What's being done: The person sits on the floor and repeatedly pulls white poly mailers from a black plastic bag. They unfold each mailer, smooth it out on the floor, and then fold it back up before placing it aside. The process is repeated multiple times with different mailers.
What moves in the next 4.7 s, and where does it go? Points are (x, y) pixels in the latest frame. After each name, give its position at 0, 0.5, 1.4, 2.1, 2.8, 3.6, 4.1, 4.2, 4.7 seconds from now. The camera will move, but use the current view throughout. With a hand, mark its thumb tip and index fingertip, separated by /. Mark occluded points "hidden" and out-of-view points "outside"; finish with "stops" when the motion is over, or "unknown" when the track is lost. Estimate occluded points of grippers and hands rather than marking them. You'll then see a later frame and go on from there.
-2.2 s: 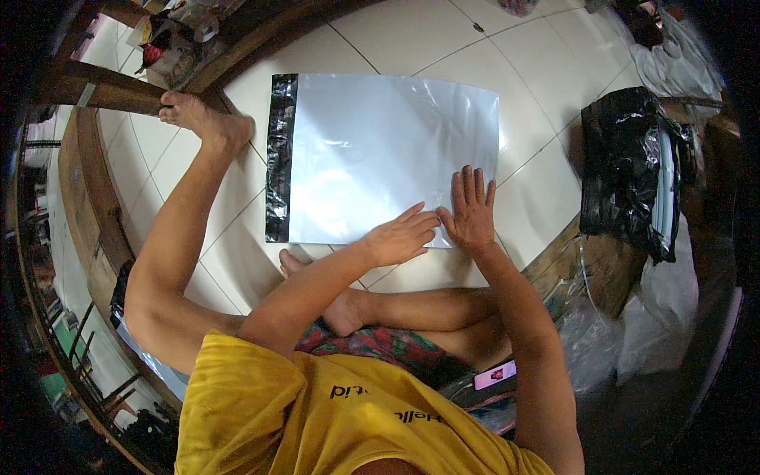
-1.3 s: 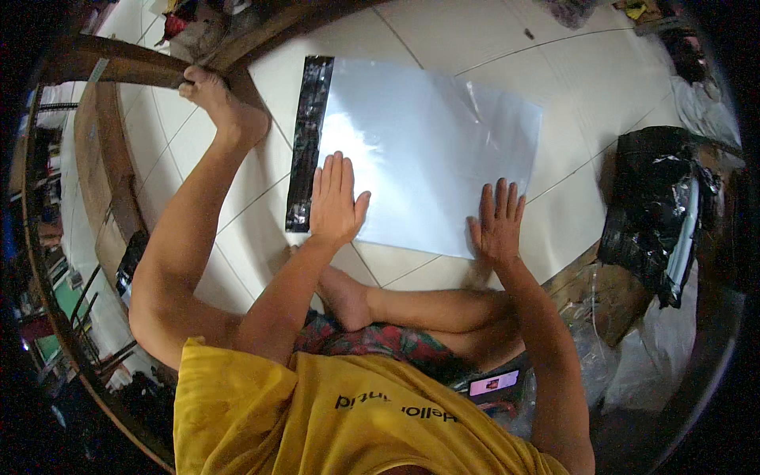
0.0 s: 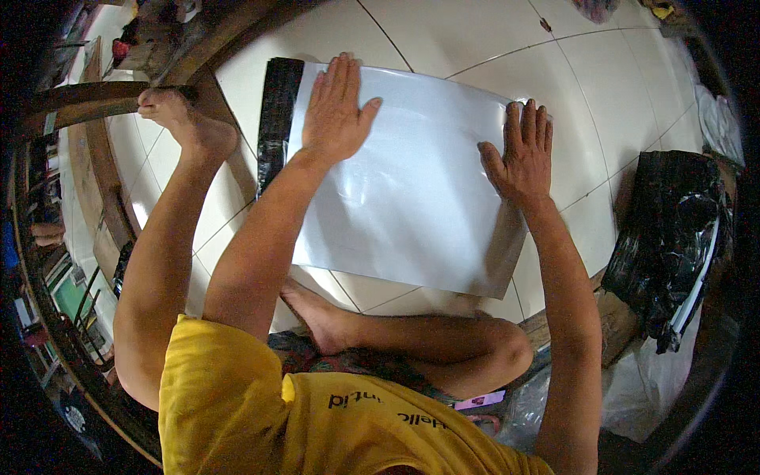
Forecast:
stack of white poly mailers with black flaps: (398, 178) (398, 178) (398, 178) (385, 175) (387, 192) (381, 203) (375, 201) (373, 203) (357, 197)
left hand: (384, 102)/(358, 61) (374, 97)/(350, 57) (348, 157)/(323, 121) (378, 244)/(381, 251) (387, 238)/(384, 245) (386, 240)/(386, 238) (383, 235)/(390, 234) (379, 234)/(385, 232) (357, 223)/(362, 221)
right hand: (485, 143)/(516, 104) (463, 204)/(494, 163) (464, 209)/(490, 167) (440, 102)/(437, 66) (436, 118)/(429, 98) (401, 159)/(387, 117) (417, 168)/(403, 124) (418, 167)/(406, 126) (409, 179)/(409, 122)

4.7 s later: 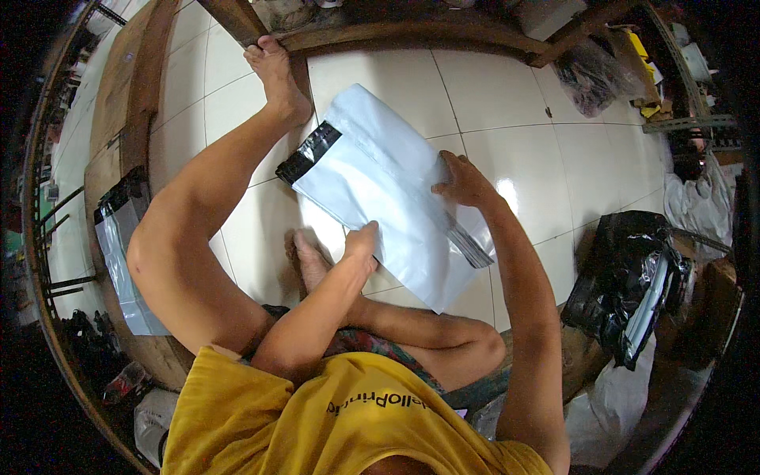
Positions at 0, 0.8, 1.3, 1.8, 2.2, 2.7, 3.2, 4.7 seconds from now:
stack of white poly mailers with black flaps: (389, 196) (395, 195) (403, 177) (412, 173) (414, 170) (383, 169) (389, 162) (460, 174)
left hand: (375, 221)/(375, 224) (406, 251)/(379, 235) (395, 250)/(364, 221) (415, 245)/(385, 221) (391, 188)/(378, 190) (392, 177)/(376, 187) (405, 192)/(378, 183) (395, 256)/(405, 195)
right hand: (432, 193)/(442, 154) (448, 205)/(462, 171) (444, 227)/(477, 179) (445, 221)/(479, 178) (450, 204)/(474, 182) (386, 241)/(397, 202) (400, 171)/(419, 163) (388, 251)/(464, 191)

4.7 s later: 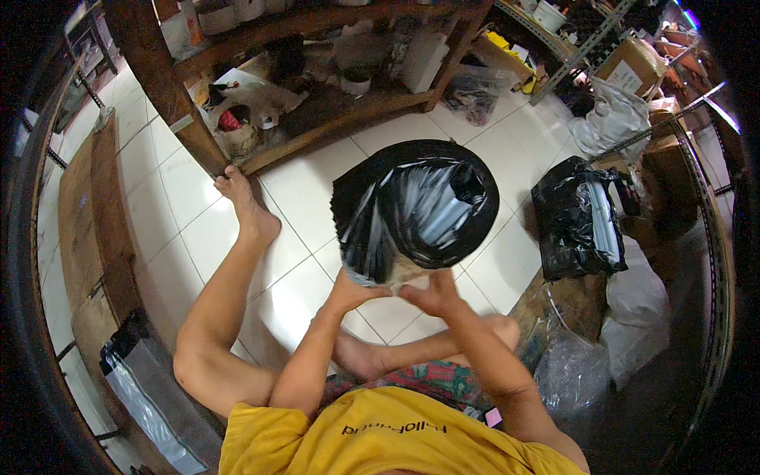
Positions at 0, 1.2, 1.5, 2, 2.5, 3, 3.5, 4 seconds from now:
stack of white poly mailers with black flaps: (413, 214) (415, 207) (416, 206) (420, 226) (425, 219) (436, 215) (414, 221) (439, 214)
left hand: (397, 295)/(380, 252) (386, 295)/(369, 242) (383, 289)/(377, 252) (386, 295)/(364, 238) stops
right hand: (394, 285)/(422, 221) (384, 177)/(395, 32) (315, 294)/(286, 110) (399, 150)/(414, 37) (378, 208)/(382, 50) (408, 193)/(413, 40) (370, 237)/(356, 73) (396, 224)/(399, 70)

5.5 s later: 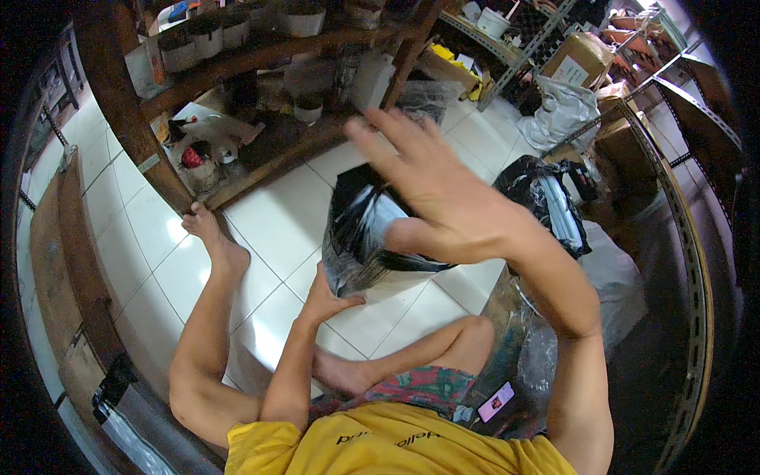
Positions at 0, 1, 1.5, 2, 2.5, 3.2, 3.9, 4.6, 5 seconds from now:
stack of white poly mailers with black flaps: (380, 232) (401, 229) (396, 228) (396, 224) (394, 213) (341, 266) (356, 261) stops
left hand: (364, 303)/(337, 259) (363, 302)/(336, 254) (358, 303)/(333, 254) (348, 292)/(343, 261) (332, 257)/(330, 255) (323, 280)/(317, 285) (321, 280)/(315, 286) (313, 274)/(288, 275) (307, 267)/(292, 266)
right hand: (382, 258)/(371, 107) (375, 194)/(376, 97) (407, 257)/(403, 107) (352, 294)/(396, 273) (401, 267)/(404, 262) (362, 271)/(369, 246) (416, 262)/(426, 248) (411, 260)/(417, 261) (414, 260)/(421, 260)

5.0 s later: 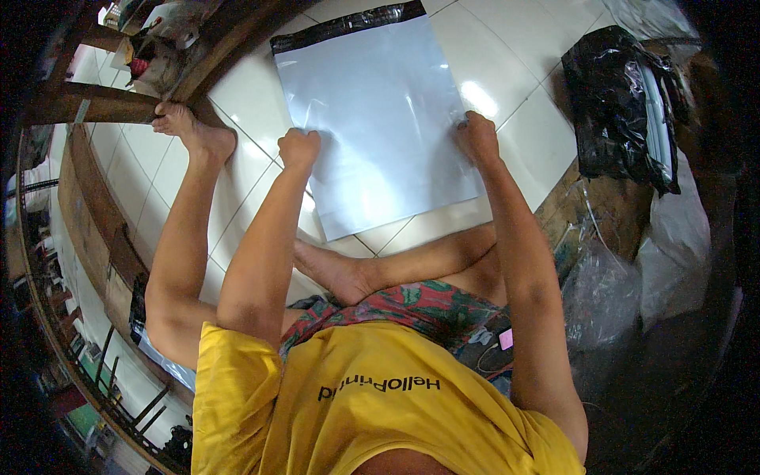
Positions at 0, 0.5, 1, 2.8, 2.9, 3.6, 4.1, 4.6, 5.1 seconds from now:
stack of white poly mailers with black flaps: (380, 122) (380, 118) (385, 109) (368, 124) (385, 117) (375, 114) (378, 118) (372, 121) (369, 111)
left hand: (313, 135)/(299, 136) (306, 107)/(296, 112) (307, 91)/(303, 95) (348, 204)/(339, 204) (349, 203)/(341, 203) (359, 221)/(331, 196) (343, 229)/(335, 212) (339, 233)/(323, 226) (397, 225)/(404, 234)
right hand: (455, 126)/(465, 127) (455, 97)/(463, 100) (462, 87)/(472, 94) (486, 159)/(490, 169) (488, 159)/(492, 169) (468, 166)/(481, 147) (475, 198)/(474, 171) (471, 205)/(472, 171) (367, 35)/(363, 16)

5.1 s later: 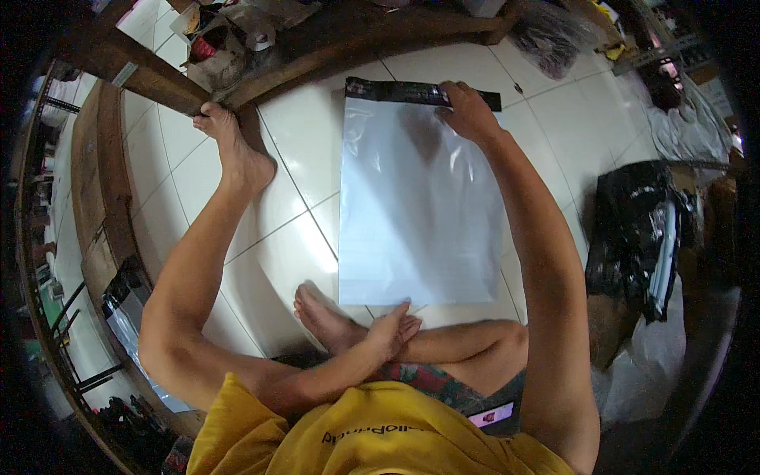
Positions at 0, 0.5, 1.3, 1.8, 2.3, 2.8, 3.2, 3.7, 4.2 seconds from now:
left hand: (406, 302)/(409, 310) (396, 305)/(401, 306) (401, 313)/(404, 316) (352, 237)/(335, 228) (366, 247)/(341, 219) (411, 303)/(415, 255) (408, 304)/(413, 259) (403, 307)/(408, 257) unknown
right hand: (440, 110)/(442, 87) (429, 90)/(418, 88) (450, 91)/(457, 70) (483, 240)/(492, 240) (478, 240)/(487, 228) (452, 264)/(448, 250) (378, 273)/(391, 238) (444, 279)/(459, 240) (457, 274)/(473, 236)

